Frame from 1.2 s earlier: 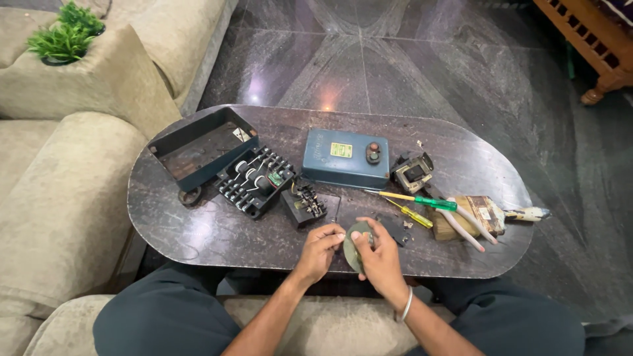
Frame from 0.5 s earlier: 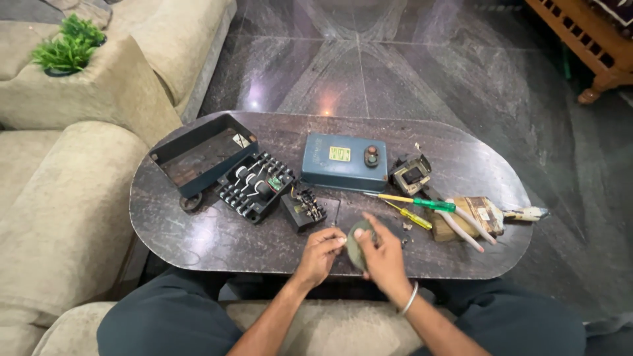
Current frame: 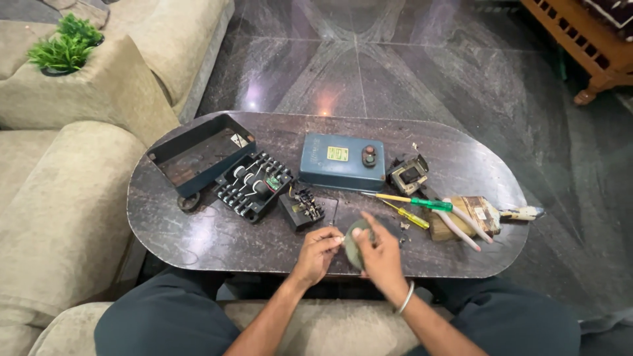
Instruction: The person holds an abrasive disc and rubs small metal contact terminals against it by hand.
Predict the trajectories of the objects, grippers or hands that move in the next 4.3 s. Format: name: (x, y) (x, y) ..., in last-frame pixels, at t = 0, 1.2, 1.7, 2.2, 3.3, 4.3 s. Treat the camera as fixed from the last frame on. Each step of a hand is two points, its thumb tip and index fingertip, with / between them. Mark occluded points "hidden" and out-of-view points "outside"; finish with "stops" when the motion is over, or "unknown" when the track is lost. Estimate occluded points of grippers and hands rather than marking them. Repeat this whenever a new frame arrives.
right hand: (357, 233)/(361, 215) (363, 232)/(365, 214) (362, 234)/(365, 216) (360, 240)/(360, 222) (364, 234)/(363, 217) (355, 246)/(351, 226)

